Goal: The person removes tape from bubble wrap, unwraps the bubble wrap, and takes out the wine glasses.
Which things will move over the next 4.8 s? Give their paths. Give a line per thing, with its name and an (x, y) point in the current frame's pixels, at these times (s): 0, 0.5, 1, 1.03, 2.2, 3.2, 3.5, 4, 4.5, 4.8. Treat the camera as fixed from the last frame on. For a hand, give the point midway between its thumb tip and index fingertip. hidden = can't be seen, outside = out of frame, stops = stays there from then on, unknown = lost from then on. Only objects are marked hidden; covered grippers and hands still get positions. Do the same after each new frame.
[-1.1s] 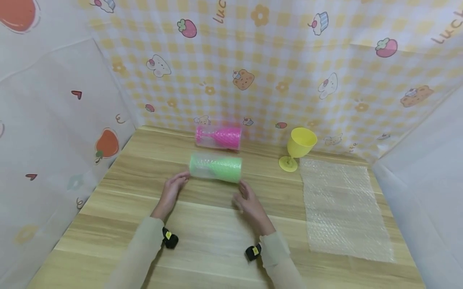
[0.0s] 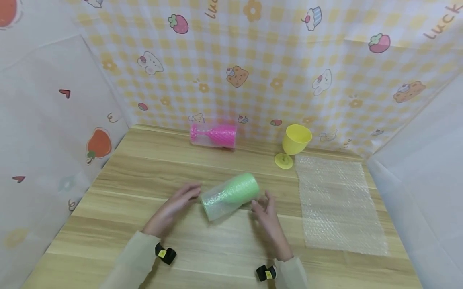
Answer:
green plastic wine glass: (233, 195) (234, 194) (230, 213) (229, 214) (232, 220) stops
clear bubble wrap sheet: (229, 197) (232, 198) (229, 218) (228, 219) (231, 225) stops
left hand: (197, 190) (220, 197) (219, 210) (218, 206) (240, 201) (238, 201) unknown
right hand: (257, 198) (242, 199) (237, 209) (237, 210) (239, 211) (236, 212) (236, 211) (238, 211) (244, 210) (251, 211)

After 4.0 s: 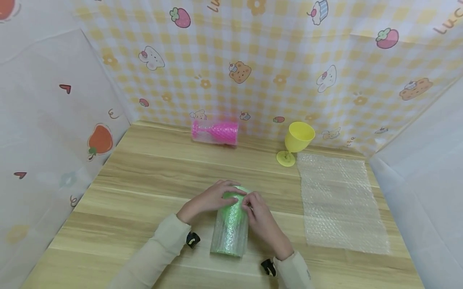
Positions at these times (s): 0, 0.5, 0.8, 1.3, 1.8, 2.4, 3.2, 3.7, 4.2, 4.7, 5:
right hand: (240, 209) (245, 208) (252, 209) (263, 212) (267, 199) (246, 190) (253, 191) (258, 197) (245, 190) (253, 179) (252, 178)

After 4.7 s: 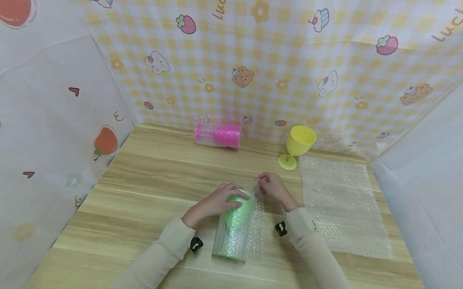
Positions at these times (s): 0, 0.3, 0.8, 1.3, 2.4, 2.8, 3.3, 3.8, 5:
green plastic wine glass: (234, 222) (234, 222) (234, 222) (234, 223) (235, 223) (235, 222) (233, 222) (226, 222) (218, 217)
left hand: (243, 203) (243, 203) (242, 203) (241, 204) (239, 203) (257, 226) (251, 222) (245, 206) (203, 177)
right hand: (255, 182) (255, 181) (254, 183) (250, 188) (245, 219) (246, 222) stops

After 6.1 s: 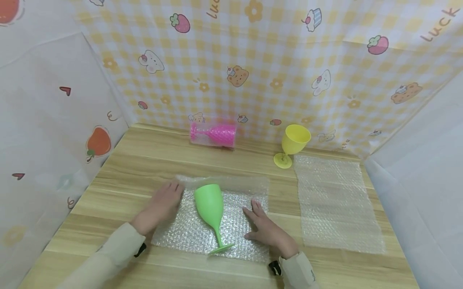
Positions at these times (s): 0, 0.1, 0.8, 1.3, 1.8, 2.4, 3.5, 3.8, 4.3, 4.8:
green plastic wine glass: (213, 215) (213, 215) (213, 215) (213, 215) (213, 215) (199, 218) (265, 159) (270, 156) (263, 154) (264, 154)

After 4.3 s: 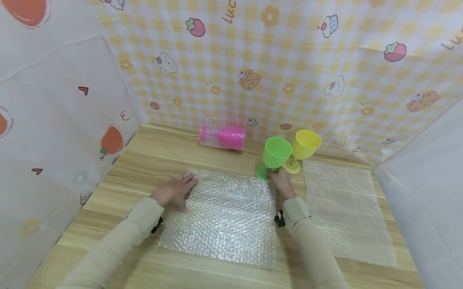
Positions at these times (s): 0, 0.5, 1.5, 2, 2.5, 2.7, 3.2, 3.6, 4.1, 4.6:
green plastic wine glass: (273, 158) (273, 158) (278, 146) stops
clear bubble wrap sheet: (222, 218) (222, 218) (222, 218) (222, 218) (222, 218) (222, 218) (223, 218) (236, 215) (281, 220) (338, 224)
left hand: (189, 195) (189, 195) (189, 194) (190, 194) (189, 195) (189, 196) (184, 198) (179, 213) (229, 219) (296, 239)
right hand: (266, 170) (260, 185) (261, 176) (260, 173) (257, 183) (259, 186) (269, 201) (285, 209) (329, 249) (375, 271)

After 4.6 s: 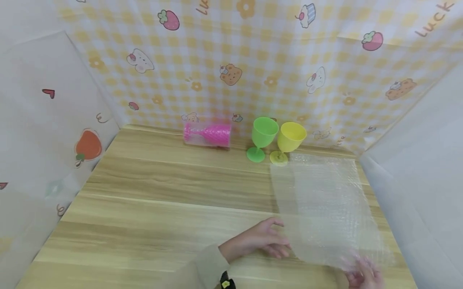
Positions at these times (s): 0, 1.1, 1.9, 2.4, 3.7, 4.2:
clear bubble wrap sheet: (326, 215) (335, 201) stops
left hand: (284, 234) (303, 218) (300, 226) (299, 225) (176, 149) (183, 145)
right hand: (361, 259) (369, 241) (372, 243) (380, 243) (226, 159) (226, 152)

